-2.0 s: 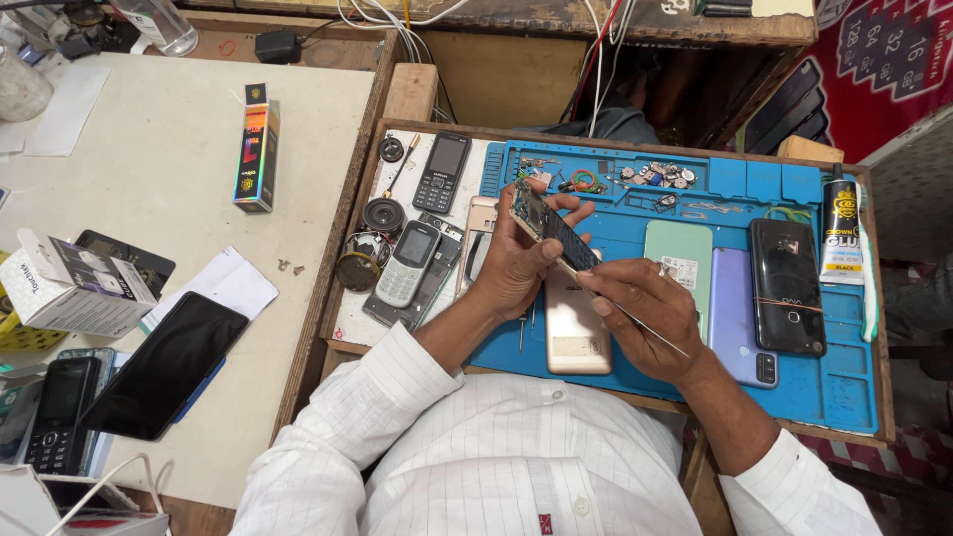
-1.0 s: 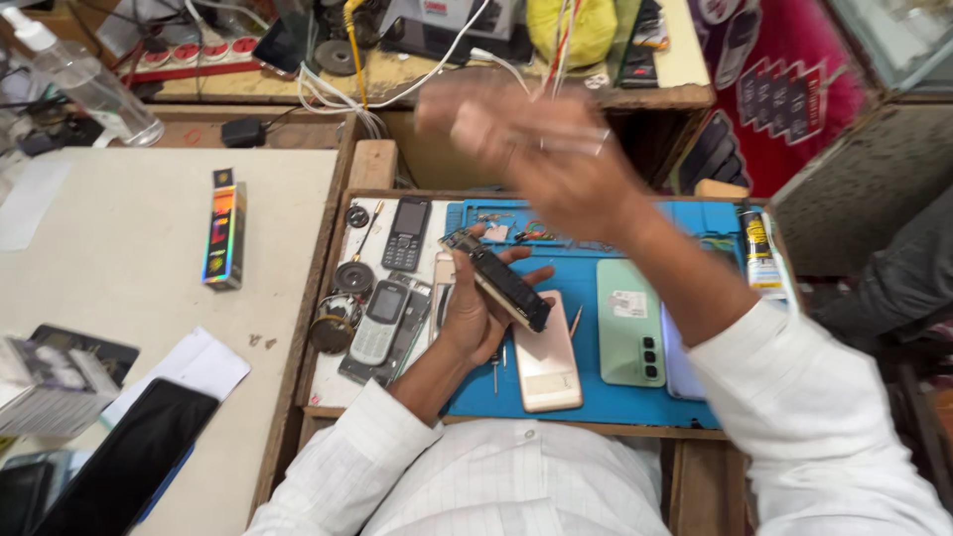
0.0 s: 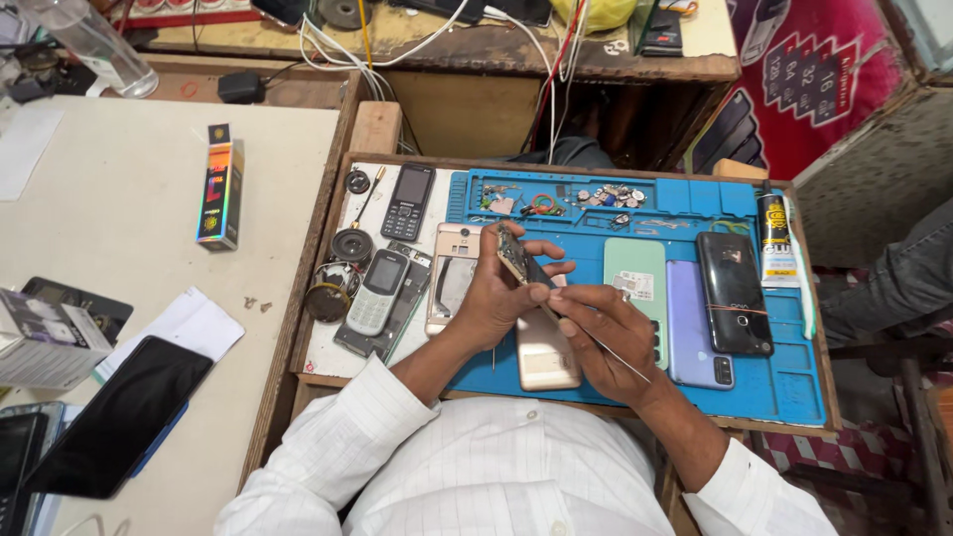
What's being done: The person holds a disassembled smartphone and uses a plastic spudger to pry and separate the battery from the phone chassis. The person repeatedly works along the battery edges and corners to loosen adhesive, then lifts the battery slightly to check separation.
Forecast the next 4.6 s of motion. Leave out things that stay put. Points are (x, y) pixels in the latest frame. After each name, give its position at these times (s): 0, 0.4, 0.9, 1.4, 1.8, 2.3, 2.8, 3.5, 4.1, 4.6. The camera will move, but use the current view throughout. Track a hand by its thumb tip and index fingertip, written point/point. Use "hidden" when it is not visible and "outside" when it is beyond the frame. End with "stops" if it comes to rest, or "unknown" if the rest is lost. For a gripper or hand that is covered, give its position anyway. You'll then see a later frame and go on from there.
disassembled smartphone with exposed battery: (530, 274) (521, 266) (504, 255) (505, 270) (521, 294) (528, 311) (538, 314) (545, 277) (504, 242) (506, 244)
thin silver pry tool (spudger): (600, 341) (597, 345) (610, 340) (617, 316) (612, 309) (630, 311) (639, 305) (648, 279) (620, 297) (627, 308)
left hand: (543, 290)/(523, 233) (536, 282)/(513, 228) (484, 231)/(483, 203) (447, 218)/(527, 204) (480, 233)/(553, 211) (504, 239)/(581, 238) (513, 248)/(587, 247) (506, 234)/(582, 271) (456, 212)/(538, 221) (459, 215)/(543, 223)
right hand: (566, 320)/(556, 297) (561, 322)/(551, 302) (574, 319)/(564, 310) (585, 296)/(571, 283) (582, 289)/(568, 278) (595, 284)/(574, 288) (607, 279)/(587, 286) (623, 270)/(615, 241) (601, 284)/(583, 249) (626, 285)/(572, 283)

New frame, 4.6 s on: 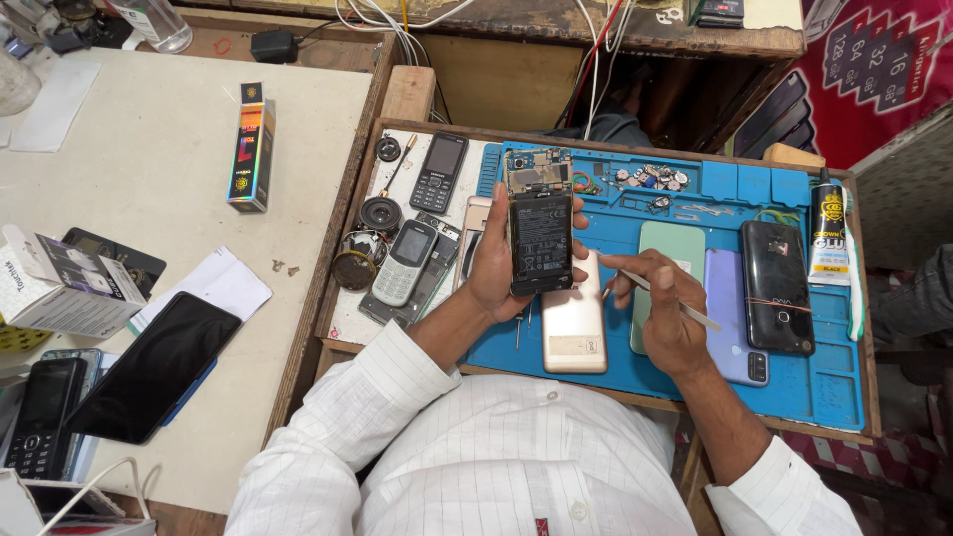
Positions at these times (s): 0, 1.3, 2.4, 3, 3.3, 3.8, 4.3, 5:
disassembled smartphone with exposed battery: (539, 222) (558, 245) (552, 244) (534, 230) (536, 232) (551, 248) (568, 275) (559, 259)
left hand: (492, 189)/(578, 203) (561, 228)/(583, 231) (556, 222)/(582, 227) (536, 206)/(560, 201) (537, 205)/(563, 205) (558, 221)/(584, 230) (582, 261)/(604, 264) (564, 233)/(588, 234)
right hand: (664, 271)/(605, 266) (627, 272)/(614, 254) (631, 271)/(613, 256) (621, 280)/(602, 274) (624, 283)/(603, 280) (631, 275)/(609, 269) (651, 270)/(635, 257) (647, 268)/(639, 255)

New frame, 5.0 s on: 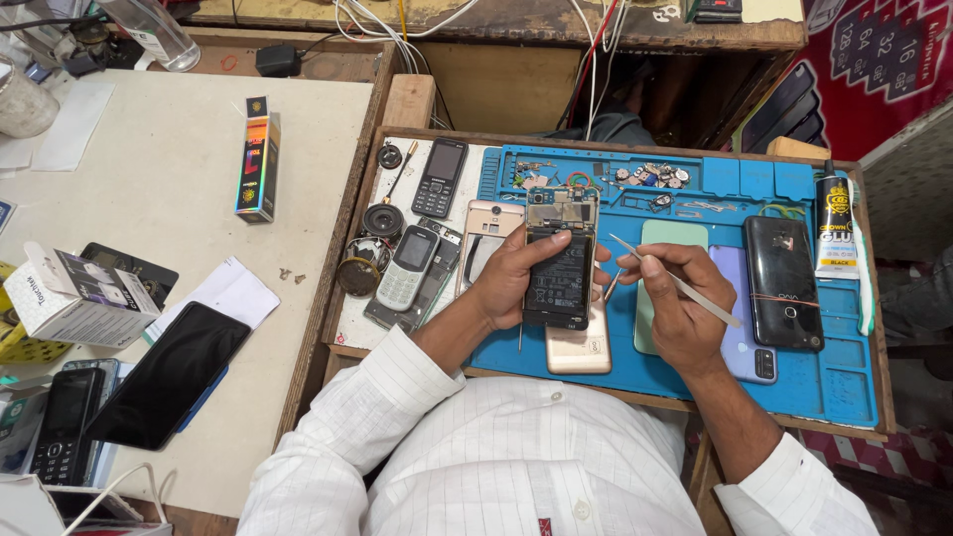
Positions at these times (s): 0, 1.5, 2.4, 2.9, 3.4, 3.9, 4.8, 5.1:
disassembled smartphone with exposed battery: (560, 259) (549, 256) (546, 249) (541, 244) (526, 231) (536, 246) (548, 271) (550, 274)
thin silver pry tool (spudger): (675, 281) (641, 275) (634, 276) (633, 280) (638, 308) (612, 315) (580, 287) (585, 288)
left hand: (564, 233)/(588, 234) (550, 222)/(562, 212) (544, 216)/(560, 207) (537, 208)/(553, 199) (516, 193)/(532, 183) (475, 197)/(512, 155) (505, 224)/(543, 200) (516, 239)/(554, 202)
right hand: (648, 265)/(641, 253) (630, 275)/(616, 244) (625, 275)/(609, 247) (624, 279)/(605, 254) (627, 299)/(602, 293) (590, 318)/(577, 298) (564, 286)/(549, 259) (570, 287)/(552, 260)

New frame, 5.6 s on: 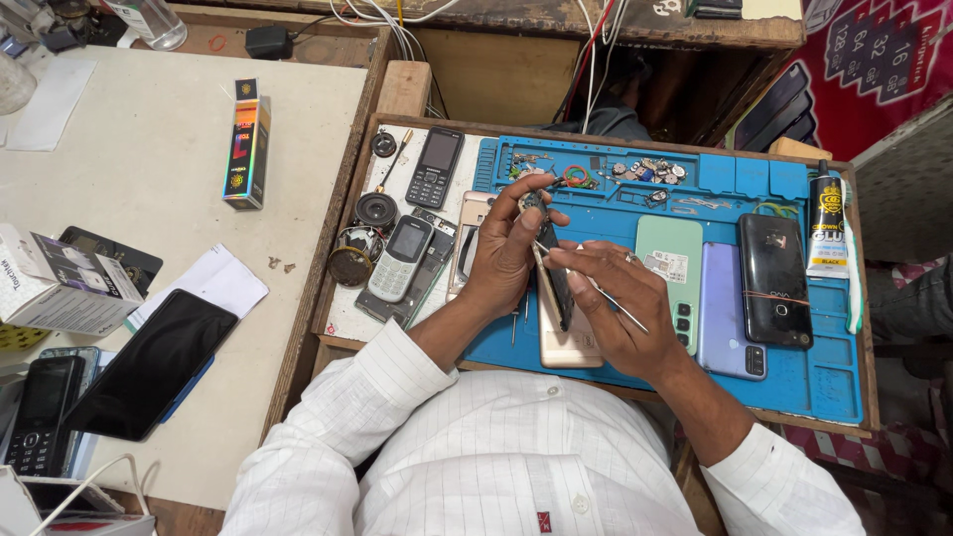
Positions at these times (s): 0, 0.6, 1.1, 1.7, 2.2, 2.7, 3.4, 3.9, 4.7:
disassembled smartphone with exposed battery: (548, 259) (543, 252) (529, 238) (525, 251) (538, 242) (550, 234) (533, 223) (534, 223) (539, 255)
thin silver pry tool (spudger): (593, 286) (621, 319) (599, 331) (605, 305) (618, 299) (627, 295) (630, 292) (610, 301) (638, 268)
left hand: (533, 215)/(550, 181) (520, 201)/(535, 181) (477, 177)/(512, 169) (484, 178)/(536, 172) (485, 179)/(551, 154) (497, 218)/(600, 218) (486, 217)/(574, 197) (534, 205)/(548, 204) (565, 249)/(552, 176)
right hand: (576, 280)/(557, 257) (593, 311)/(574, 303) (585, 333)/(576, 327) (565, 299)/(562, 296) (573, 283)/(562, 304) (590, 280)/(563, 285) (586, 275)/(567, 294) (571, 287)/(573, 290) (624, 271)/(613, 233)

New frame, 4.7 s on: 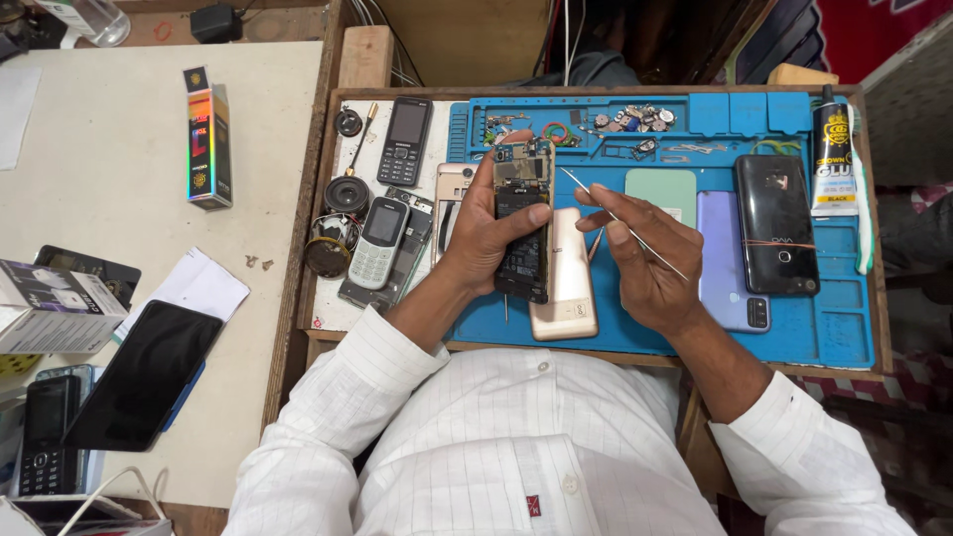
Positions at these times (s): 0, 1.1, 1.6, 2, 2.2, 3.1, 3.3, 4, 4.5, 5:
disassembled smartphone with exposed battery: (523, 220) (523, 212) (507, 196) (487, 181) (485, 178) (525, 219) (537, 230) (542, 234) (537, 224) (513, 199)
thin silver pry tool (spudger): (625, 225) (614, 226) (606, 237) (602, 261) (580, 283) (569, 258) (579, 256) (593, 252) (607, 255) (619, 260)
left hand: (547, 211)/(530, 133) (552, 206)/(520, 128) (533, 183)/(496, 117) (501, 155)/(470, 118) (493, 151)/(469, 126) (475, 156)/(514, 123) (510, 180)/(533, 144) (523, 201)/(536, 150) (517, 184)/(524, 141) (476, 149)/(486, 130)
right hand: (610, 230)/(596, 190) (597, 226)/(584, 192) (585, 234)/(568, 211) (580, 257)/(565, 248) (557, 276)/(546, 272) (559, 268)/(537, 235) (565, 262)/(542, 227) (581, 256)/(556, 224) (590, 253)/(563, 237) (588, 245)/(571, 259)

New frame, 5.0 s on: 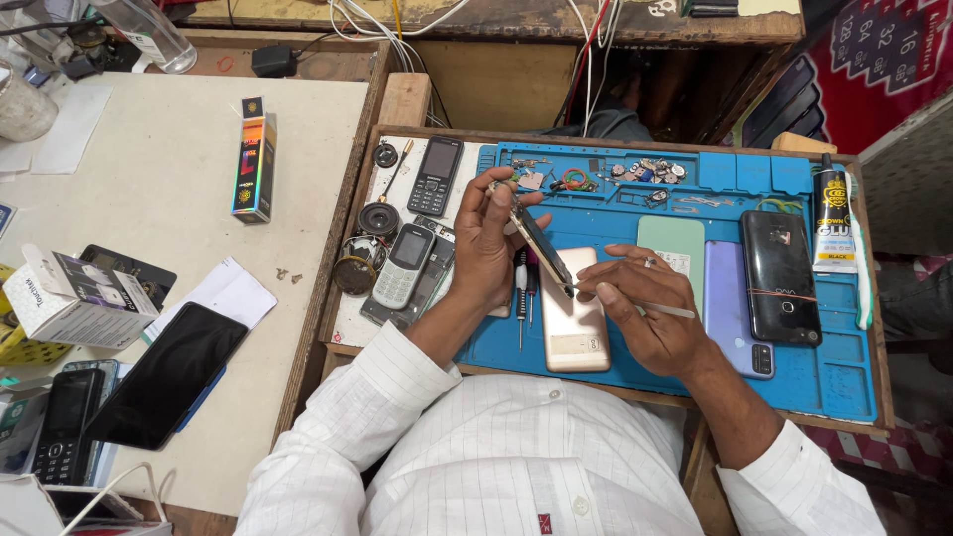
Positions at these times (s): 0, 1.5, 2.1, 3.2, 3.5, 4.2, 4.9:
disassembled smartphone with exposed battery: (533, 238) (538, 244) (565, 230) (568, 228) (563, 235) stops
thin silver pry tool (spudger): (631, 302) (596, 274) (612, 262) stops
left hand: (503, 190)/(512, 173) (498, 200)/(519, 178) (567, 253)/(536, 158) (567, 255)/(536, 162) (567, 257)/(535, 164) (552, 265)/(533, 172) (546, 249)/(532, 168)
right hand: (603, 286)/(586, 298) (553, 310)/(566, 236) (579, 295)/(582, 229) (583, 294)/(584, 233) (579, 301)/(586, 232) (570, 308)/(590, 229) (570, 307)/(590, 230)

